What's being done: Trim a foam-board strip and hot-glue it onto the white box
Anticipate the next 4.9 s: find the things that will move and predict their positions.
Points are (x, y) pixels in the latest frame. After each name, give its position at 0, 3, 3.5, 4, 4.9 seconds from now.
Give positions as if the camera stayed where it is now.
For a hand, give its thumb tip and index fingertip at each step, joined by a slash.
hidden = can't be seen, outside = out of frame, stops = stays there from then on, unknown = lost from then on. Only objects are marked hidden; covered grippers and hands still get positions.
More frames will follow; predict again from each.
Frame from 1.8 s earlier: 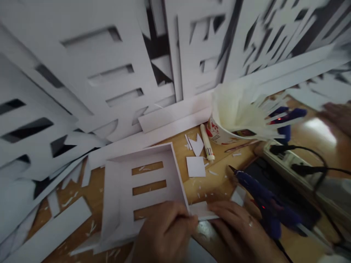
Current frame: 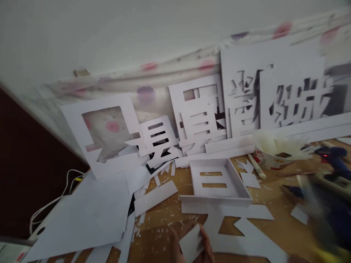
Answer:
small white foam-board piece: (191, 243) outside outside outside outside
left hand: (172, 220)/(208, 236) outside/(226, 253) outside outside/(210, 232) outside

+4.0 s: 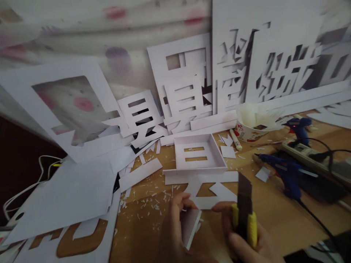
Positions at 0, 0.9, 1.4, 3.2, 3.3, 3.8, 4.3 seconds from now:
small white foam-board piece: (190, 227) (194, 239) (193, 243) (186, 240) (186, 242) (188, 237) (197, 239)
yellow utility knife: hidden (240, 226) (218, 238) hidden (212, 235) (237, 219) (253, 220)
left hand: outside/(186, 196) (205, 235)/(204, 218) (218, 250)/(199, 221) (214, 256)/(192, 220) (214, 257)/(192, 222) outside/(193, 217) outside/(206, 230)

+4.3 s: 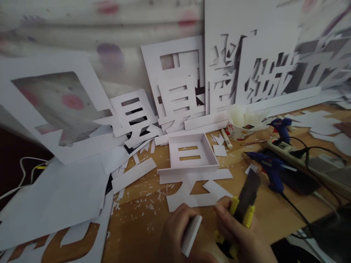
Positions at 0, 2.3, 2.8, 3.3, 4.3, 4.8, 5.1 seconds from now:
small white foam-board piece: (191, 235) (181, 225) (184, 238) (183, 238) (141, 228) (125, 224) (123, 223)
yellow utility knife: (242, 213) hidden hidden (211, 231) (196, 210) (163, 200) (147, 198)
left hand: outside/(200, 225) (194, 215)/(196, 209) (210, 244)/(192, 217) (199, 226)/(188, 222) unknown

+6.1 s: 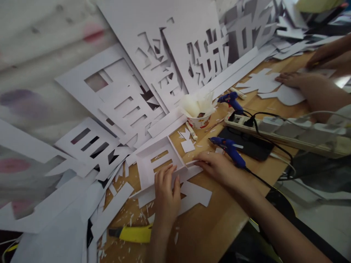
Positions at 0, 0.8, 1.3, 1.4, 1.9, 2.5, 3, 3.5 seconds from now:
left hand: (175, 176)/(177, 166) (186, 160)/(183, 171) stops
right hand: (196, 161)/(193, 162) (192, 162)/(190, 161) (197, 159)/(197, 159) (197, 159)/(196, 158) (193, 159)/(193, 162) (193, 157)/(195, 164) (199, 151)/(199, 160) (193, 156)/(200, 167)

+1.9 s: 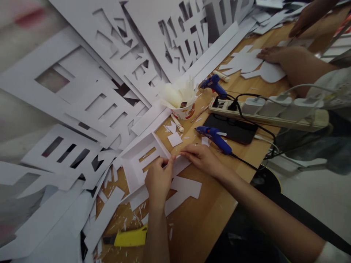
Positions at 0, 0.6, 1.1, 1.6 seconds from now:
right hand: (178, 154)/(180, 157) (179, 152)/(182, 158) (183, 145)/(185, 153) (178, 150)/(187, 160)

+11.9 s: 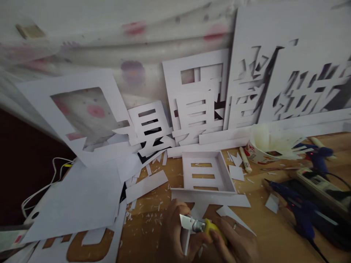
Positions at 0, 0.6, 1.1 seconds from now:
small white foam-board piece: (186, 236) (186, 223) (183, 223)
yellow utility knife: (208, 229) (218, 214) (245, 218)
left hand: (204, 232)/(195, 224) (177, 240)/(200, 228) (164, 194)/(197, 213)
right hand: (212, 229)/(210, 230) (199, 211)/(194, 212) (222, 206)/(225, 219)

